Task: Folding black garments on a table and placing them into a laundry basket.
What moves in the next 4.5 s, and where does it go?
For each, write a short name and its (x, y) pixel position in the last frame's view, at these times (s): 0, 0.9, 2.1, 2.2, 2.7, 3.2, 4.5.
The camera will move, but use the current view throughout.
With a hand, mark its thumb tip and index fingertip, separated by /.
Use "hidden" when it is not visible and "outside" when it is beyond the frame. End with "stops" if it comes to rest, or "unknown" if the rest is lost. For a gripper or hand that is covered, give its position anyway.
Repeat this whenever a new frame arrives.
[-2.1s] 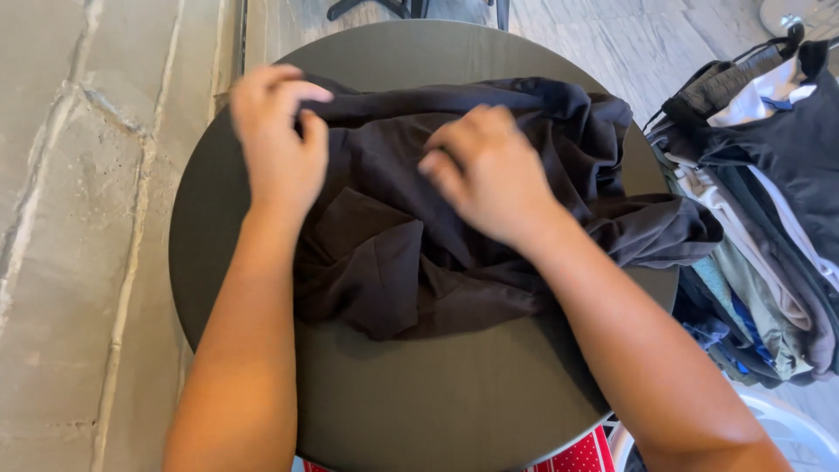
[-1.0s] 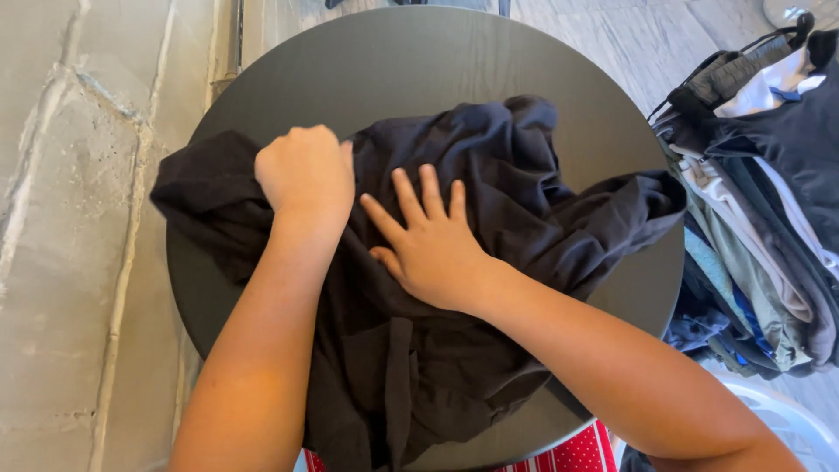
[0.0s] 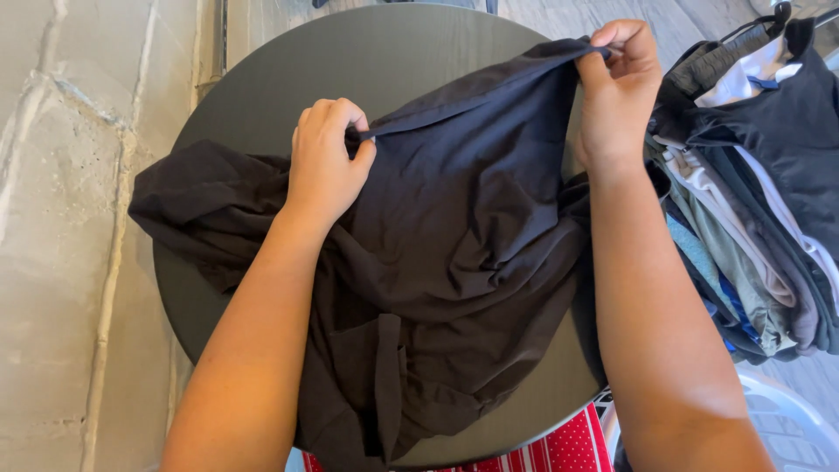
black T-shirt: (413, 256) (409, 243) (405, 338) (415, 270) (423, 237) (412, 220) (354, 230)
left hand: (363, 141)/(361, 134) (315, 132)/(318, 126) outside/(92, 281) (142, 136)/(161, 136) (248, 106)/(241, 96) (404, 133)/(376, 90) (497, 149)/(496, 119)
right hand: (587, 48)/(601, 47) (623, 45)/(638, 22) unknown

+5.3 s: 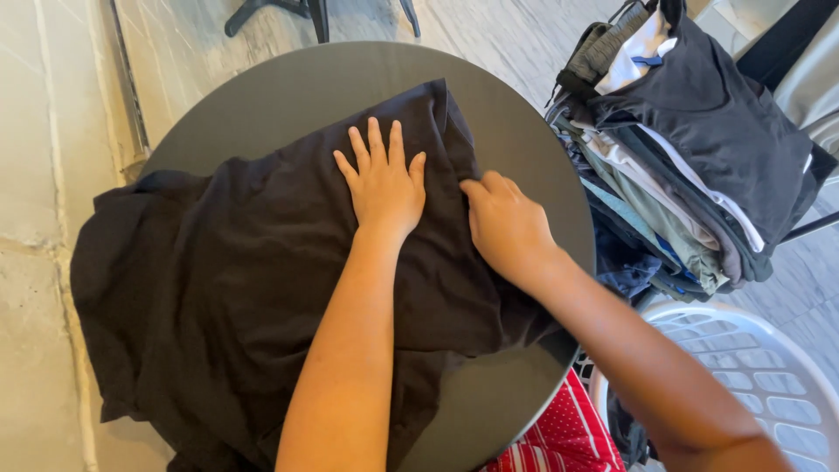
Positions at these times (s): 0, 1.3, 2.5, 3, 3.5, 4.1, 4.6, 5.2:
black T-shirt: (295, 282) (289, 271) (282, 262) (296, 258) (288, 255) (279, 261) (279, 267) (294, 258)
left hand: (422, 154)/(396, 127) (375, 139)/(351, 114) (357, 112)/(352, 102) (358, 110)/(362, 60) (346, 116)/(361, 81) (351, 117)/(370, 89) (393, 114)/(377, 84) (397, 113)/(381, 86)
right hand: (474, 201)/(466, 189) (410, 133)/(418, 132) (435, 120)/(443, 122) (445, 122)/(436, 108) (390, 123)/(402, 139) (404, 112)/(401, 124) (413, 116)/(412, 109) (503, 301)/(485, 286)

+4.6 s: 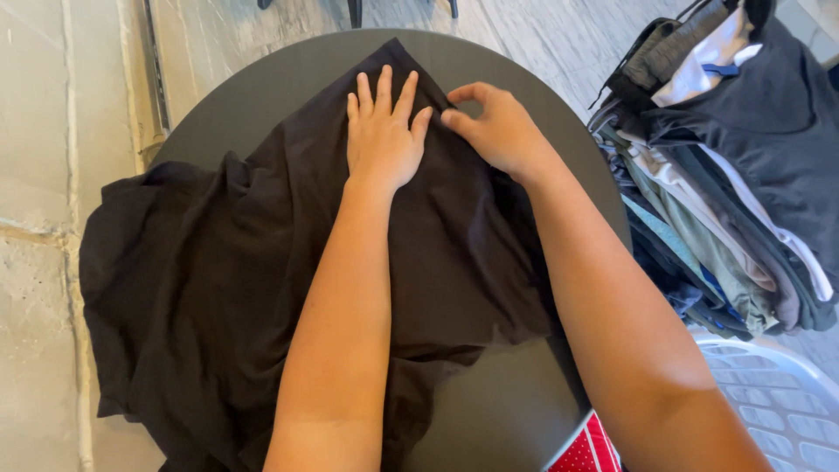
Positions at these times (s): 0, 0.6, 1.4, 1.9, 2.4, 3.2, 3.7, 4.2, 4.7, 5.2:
black T-shirt: (295, 262) (309, 259) (328, 267) (322, 258) (323, 260) (313, 262) (313, 262) (318, 265) (326, 268) (312, 262)
left hand: (427, 105)/(412, 70) (431, 103)/(416, 72) (416, 105)/(402, 77) (419, 107)/(424, 101) (455, 134)/(460, 133) (437, 132)/(447, 122) (431, 130)/(451, 110) (450, 133)/(461, 127) (468, 135)/(474, 134) (484, 162)/(478, 151)
right hand: (449, 110)/(449, 101) (533, 329)/(513, 307) (619, 319)/(602, 310) (576, 263)/(587, 258) (536, 278)/(551, 275) (569, 237)/(544, 222) (614, 231)/(607, 215) (557, 281)/(563, 262) (547, 231)/(533, 227) (493, 180)/(501, 166)

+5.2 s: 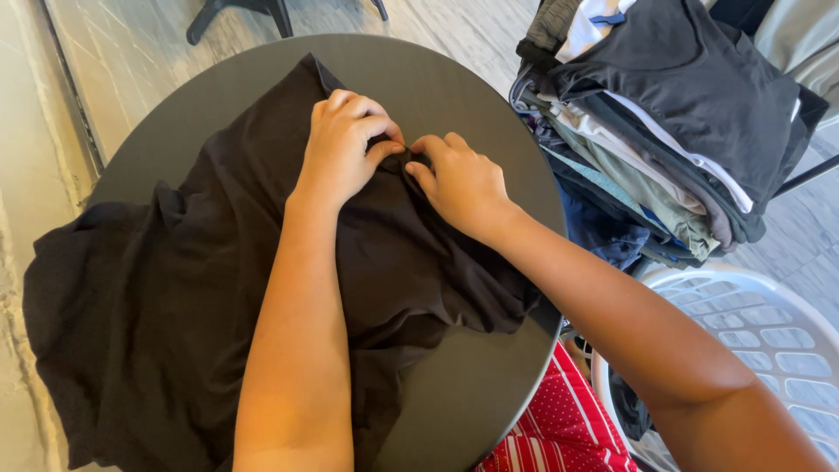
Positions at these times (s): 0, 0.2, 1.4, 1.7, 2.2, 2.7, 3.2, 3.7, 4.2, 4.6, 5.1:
black T-shirt: (256, 275) (259, 274) (262, 272) (268, 270) (257, 281) (289, 278) (307, 274) (310, 271) (316, 263) (316, 269) (294, 280)
left hand: (405, 149)/(396, 140) (401, 132)/(394, 129) (387, 125)/(385, 130) (379, 123)/(383, 129) (342, 129)/(347, 119) (324, 165)/(300, 132) (340, 121)/(357, 102) (340, 105)/(345, 107) (328, 94)/(338, 102) (364, 106)/(333, 103) (299, 98)/(266, 98)
right hand: (415, 164)/(422, 150) (412, 152)/(420, 149) (507, 284)/(509, 285) (554, 245)/(559, 231) (555, 235)/(551, 225) (531, 282)/(521, 256) (562, 257)/(549, 227) (549, 263)/(549, 255) (573, 256)/(571, 251) (586, 247)/(584, 231) (568, 269)/(562, 244)

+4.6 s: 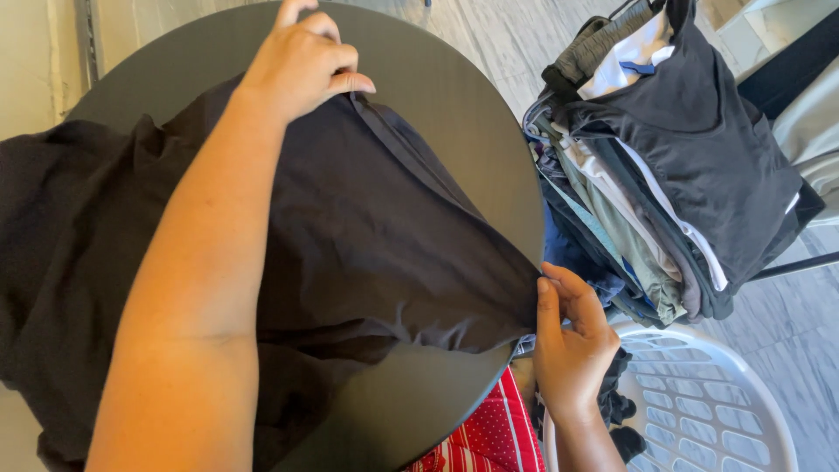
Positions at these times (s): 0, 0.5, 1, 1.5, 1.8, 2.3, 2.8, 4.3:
black T-shirt: (275, 243) (250, 248) (265, 247) (295, 236) (288, 236) (281, 251) (300, 247) (314, 258)
left hand: (369, 89)/(339, 78) (305, 63)/(271, 54) (280, 33)/(301, 18) (351, 23)/(362, 33) (331, 11)/(350, 9) (335, 104)/(324, 73) (323, 103)/(314, 107) (171, 154)/(147, 119)
right hand: (547, 288)/(549, 271) (524, 304)/(524, 279) (537, 294)/(528, 280) (540, 288)/(526, 277) (516, 258)/(502, 235) (433, 116)/(440, 117) (414, 100)/(423, 107) (330, 107)/(337, 62)

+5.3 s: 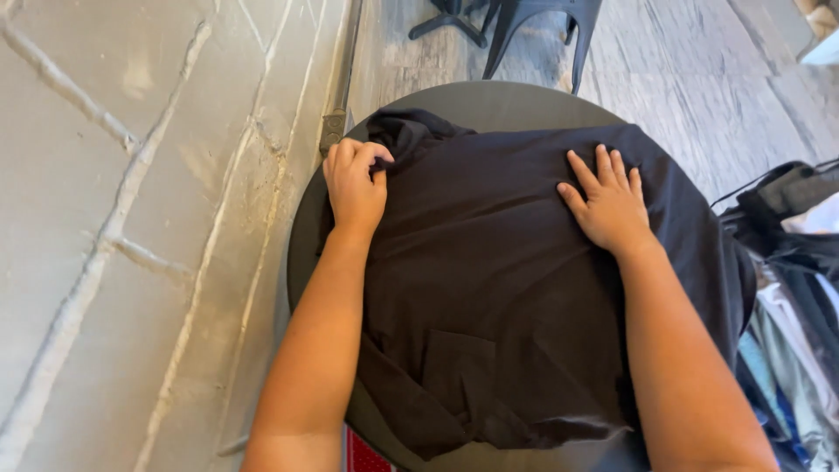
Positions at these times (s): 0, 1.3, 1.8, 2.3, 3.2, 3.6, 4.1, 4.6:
black T-shirt: (518, 275) (517, 282) (506, 279) (500, 277) (508, 272) stops
left hand: (381, 169)/(384, 163) (433, 172)/(450, 169) (395, 149)/(395, 153) (385, 148)/(386, 143) (416, 153)/(411, 131) (383, 132)/(393, 128) (417, 154)/(412, 152) (406, 144)/(409, 140)
right hand: (561, 186)/(571, 156) (452, 140)/(466, 135) (470, 139)/(468, 126) (468, 136)/(468, 111) (490, 108)/(499, 86) (492, 105)/(484, 118) (508, 99)/(501, 128) (505, 97)/(514, 132)

